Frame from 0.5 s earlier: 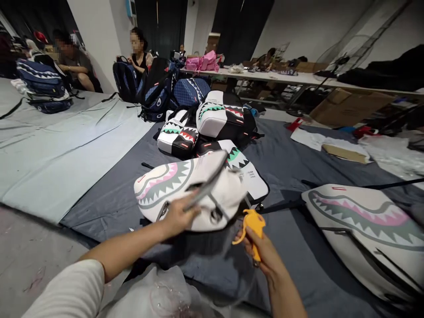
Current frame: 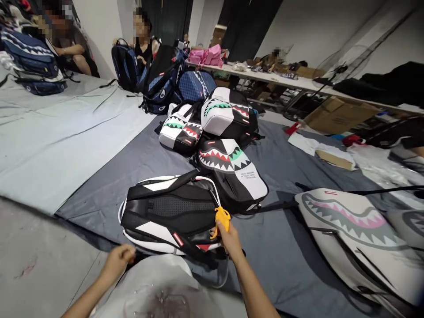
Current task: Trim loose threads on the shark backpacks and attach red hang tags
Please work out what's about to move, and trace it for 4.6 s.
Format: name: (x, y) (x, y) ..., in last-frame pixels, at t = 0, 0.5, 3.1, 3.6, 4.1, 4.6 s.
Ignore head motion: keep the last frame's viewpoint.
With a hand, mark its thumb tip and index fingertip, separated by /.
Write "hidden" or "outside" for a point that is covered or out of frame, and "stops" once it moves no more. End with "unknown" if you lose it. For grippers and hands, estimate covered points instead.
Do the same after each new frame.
orange air blow gun: (222, 220) (205, 255) (234, 208) (195, 272) (179, 264) (184, 256)
white backpack with pink shark mouth: (171, 215) (171, 217) (167, 201) (168, 198) (169, 196) (173, 198)
right hand: (215, 217)/(217, 220) (201, 253)/(201, 254) (233, 218)/(235, 216) (197, 280)/(200, 277) (179, 274)/(183, 274) (185, 261)/(189, 263)

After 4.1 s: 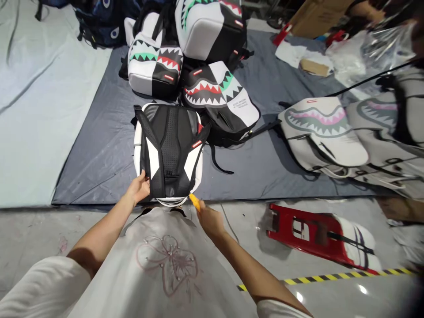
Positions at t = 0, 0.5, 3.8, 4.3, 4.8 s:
white backpack with pink shark mouth: (168, 152) (172, 153) (184, 159) (185, 157) (169, 155)
left hand: (146, 171)/(155, 174) (150, 167)/(166, 172) (198, 158)/(197, 152) (205, 176)/(203, 175) (180, 150)/(176, 154)
right hand: (198, 208)/(200, 207) (200, 198)/(203, 198) unknown

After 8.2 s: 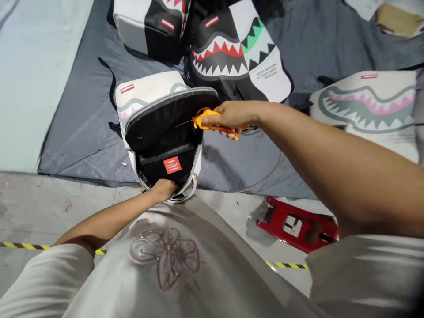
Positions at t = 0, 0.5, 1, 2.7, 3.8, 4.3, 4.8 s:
orange air blow gun: (209, 120) (210, 144) (211, 167) (221, 208) outside outside outside
white backpack with pink shark mouth: (162, 133) (159, 141) (150, 134) (163, 142) (385, 228) outside outside
left hand: (172, 190)/(176, 193) (162, 130)/(157, 114) (157, 119)/(158, 120) (141, 141)/(131, 136) (343, 232)/(346, 184) unknown

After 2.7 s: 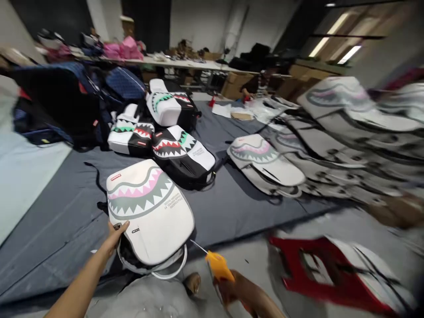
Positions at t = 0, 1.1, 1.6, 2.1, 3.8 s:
orange air blow gun: (219, 268) (365, 239) (423, 165) (319, 188) (281, 163)
white backpack with pink shark mouth: (150, 215) (304, 233) (318, 125) (264, 137) (279, 135)
left hand: (130, 220)/(120, 218) (278, 244)/(253, 212) unknown
right hand: (221, 281)/(221, 284) (351, 240)/(316, 235) (397, 162)/(380, 161) (316, 185)/(313, 188) (283, 158)/(279, 165)

